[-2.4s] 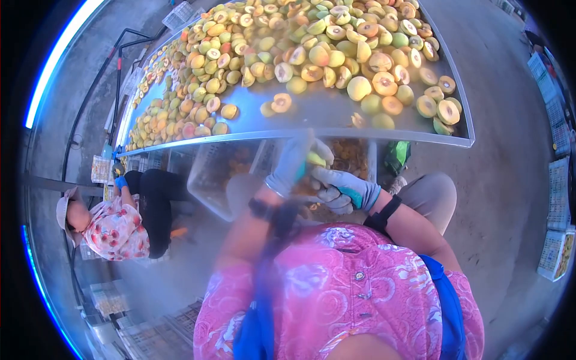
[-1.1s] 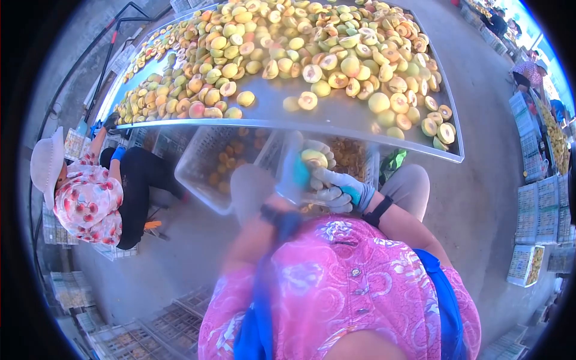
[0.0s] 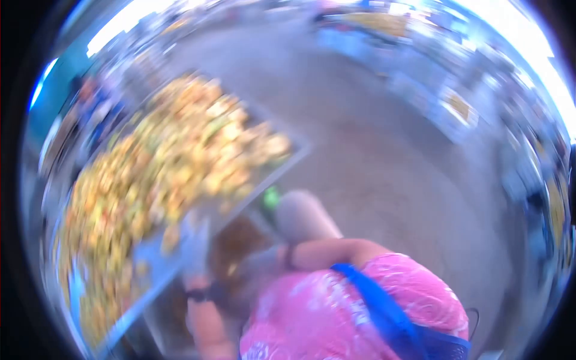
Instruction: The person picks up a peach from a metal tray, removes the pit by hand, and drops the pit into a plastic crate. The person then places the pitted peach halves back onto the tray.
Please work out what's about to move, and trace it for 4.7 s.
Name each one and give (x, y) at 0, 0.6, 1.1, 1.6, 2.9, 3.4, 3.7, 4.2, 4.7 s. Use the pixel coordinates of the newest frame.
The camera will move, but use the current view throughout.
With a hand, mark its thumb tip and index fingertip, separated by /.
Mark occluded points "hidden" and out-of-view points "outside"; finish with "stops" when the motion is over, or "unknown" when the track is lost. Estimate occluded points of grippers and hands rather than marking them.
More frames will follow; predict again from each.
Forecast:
small peach scrap: hidden (217, 209) (236, 248) hidden hidden hidden hidden hidden hidden
yellow peach half: (168, 246) (168, 246) (168, 246) (168, 246) (168, 246) (168, 246) (173, 241) (184, 230) (195, 220)
left hand: (204, 226)/(191, 216) (218, 207)/(215, 204) (231, 252)/(232, 242) (235, 255)/(237, 243) (228, 252)/(227, 242) (203, 241)/(201, 231) (186, 229)/(183, 220) (173, 222)/(171, 213) (191, 236)/(190, 226)
right hand: (239, 277)/(244, 281) (248, 257)/(252, 262) (243, 259)/(244, 252) (250, 258)/(250, 246) (253, 265)/(249, 254) (282, 203)/(282, 188) (284, 197)/(282, 185) (284, 200)/(283, 191) (274, 215)/(268, 210)

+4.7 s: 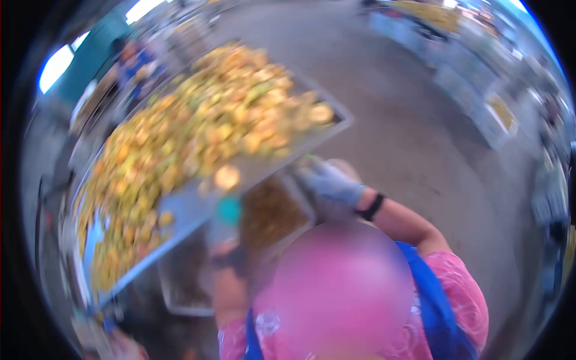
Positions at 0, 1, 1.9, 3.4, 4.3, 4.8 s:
small metal pitting knife: hidden (253, 202) (249, 209) (245, 209) (233, 230) (250, 217)
yellow peach half: (227, 177) (234, 205) (239, 208) (236, 204) (224, 224) hidden
left hand: (220, 189)/(221, 180) (226, 202)/(233, 191) (222, 203)/(239, 197) (223, 203)/(240, 198) (199, 216)/(226, 211) (200, 189)/(187, 191)
right hand: (307, 180)/(301, 174) (257, 209)/(258, 201) (251, 217)/(255, 210) (246, 215)/(251, 225) (239, 226)/(247, 244) (255, 216)/(259, 231)

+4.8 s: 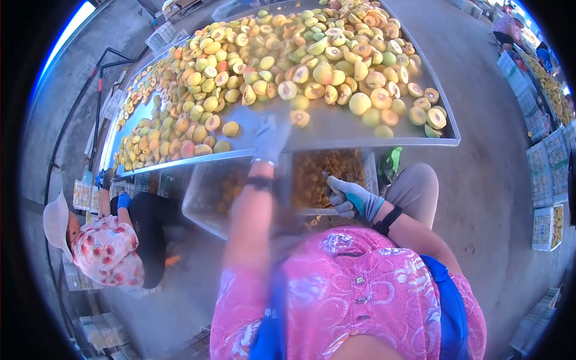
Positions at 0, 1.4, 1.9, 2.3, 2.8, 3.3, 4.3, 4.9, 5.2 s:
small metal pitting knife: (326, 175) (329, 163) (323, 177) (323, 182) (318, 194) (315, 195) (327, 176) (333, 156) (333, 160)
orange-fleshed peach half: (300, 118) (327, 155) (322, 167) (323, 174) (320, 183) (316, 186) hidden hidden hidden
yellow-green peach half: (300, 103) (300, 103) (300, 103) (300, 103) (300, 103) (300, 103) (293, 96) (323, 142) (327, 152)
left hand: (289, 121)/(272, 116) (317, 148)/(328, 147) (302, 139)/(327, 158) (309, 146)/(330, 169) (312, 157)/(329, 184) (311, 164)/(328, 184) (315, 115)/(303, 102) (321, 139)/(321, 132) (329, 148)/(328, 139)
right hand: (333, 178)/(326, 194) (331, 169)/(324, 174) (327, 180)/(318, 194) (325, 185)/(318, 196) (322, 191)/(324, 209) (320, 193)/(319, 211) (332, 173)/(328, 189) (336, 161)/(329, 166) (335, 165)/(328, 168)

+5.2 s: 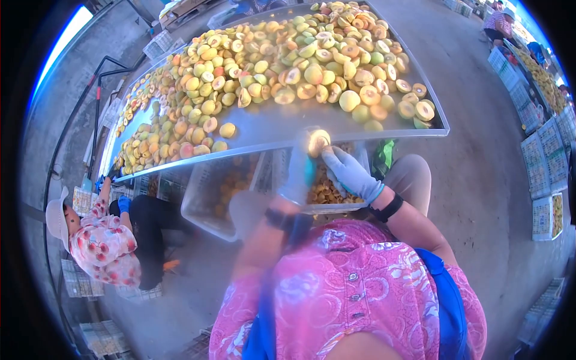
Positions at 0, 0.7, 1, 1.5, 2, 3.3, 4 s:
small metal pitting knife: (324, 149) (318, 160) (316, 171) (305, 180) (313, 172) (321, 151) (318, 159)
yellow-green peach half: (318, 141) (318, 152) (316, 162) (307, 171) (243, 154) hidden hidden
pale peach half: (284, 95) (284, 95) (284, 95) (284, 95) (284, 95) (306, 140) (313, 151)
left hand: (320, 138)/(319, 131) (295, 134)/(319, 142) (301, 136)/(325, 154) (291, 148)/(311, 164) (234, 142)/(237, 140) (296, 134)/(307, 126) (298, 140)/(311, 138)
right hand: (326, 153)/(320, 159) (322, 162)/(316, 180) (319, 173)/(314, 187) (315, 182)/(317, 195) (319, 175)/(317, 191) (322, 157)/(317, 167) (319, 162)/(316, 168)

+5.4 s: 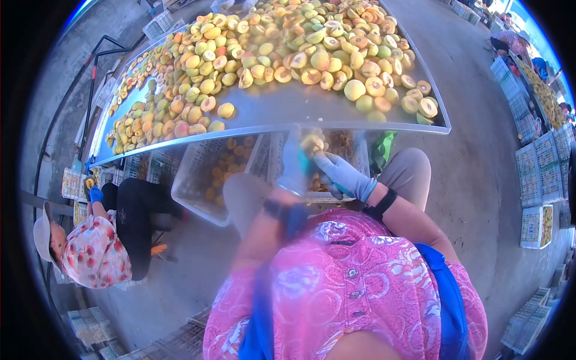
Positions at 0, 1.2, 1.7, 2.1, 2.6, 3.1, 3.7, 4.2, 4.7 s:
small metal pitting knife: (315, 152) (312, 166) (314, 172) (310, 164) (322, 147) (323, 136) (323, 166) (315, 156) (304, 142)
pale peach half: (312, 144) (316, 157) (318, 162) (284, 150) hidden hidden hidden hidden hidden
yellow-orange peach half: hidden hidden hidden hidden hidden hidden hidden (299, 106) (284, 126)
left hand: (298, 128)/(313, 132) (306, 131)/(322, 153) (310, 138)/(323, 159) (261, 130)/(285, 137) (314, 56)/(310, 45) (328, 68)/(325, 63) (293, 98)/(290, 88) (299, 110)/(293, 94) (281, 124)/(285, 120)
right hand: (318, 155)/(312, 168) (316, 168)/(307, 176) (318, 172)/(313, 183) (320, 164)/(318, 181) (323, 150)/(322, 166) (325, 139)/(323, 154) (320, 169)/(319, 172) (311, 194)/(311, 189) (306, 142)/(301, 156)

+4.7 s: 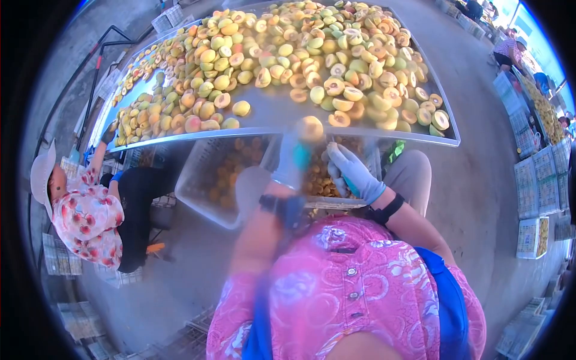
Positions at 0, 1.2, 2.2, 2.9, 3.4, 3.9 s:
small metal pitting knife: (331, 146) (337, 153) hidden (345, 161) (338, 160) (340, 151)
yellow-orange peach half: (310, 129) (335, 143) (341, 161) (289, 151) hidden hidden
left hand: (308, 126)/(311, 123) (319, 123)/(338, 133) (329, 131)/(339, 154) (281, 131)/(295, 138) (289, 105)/(278, 93) (309, 101)/(304, 96)
right hand: (334, 146)/(326, 160) (338, 158)/(328, 167) (335, 171)/(338, 187) (345, 167)/(348, 185) (338, 160)/(331, 170) (342, 153)/(332, 158)

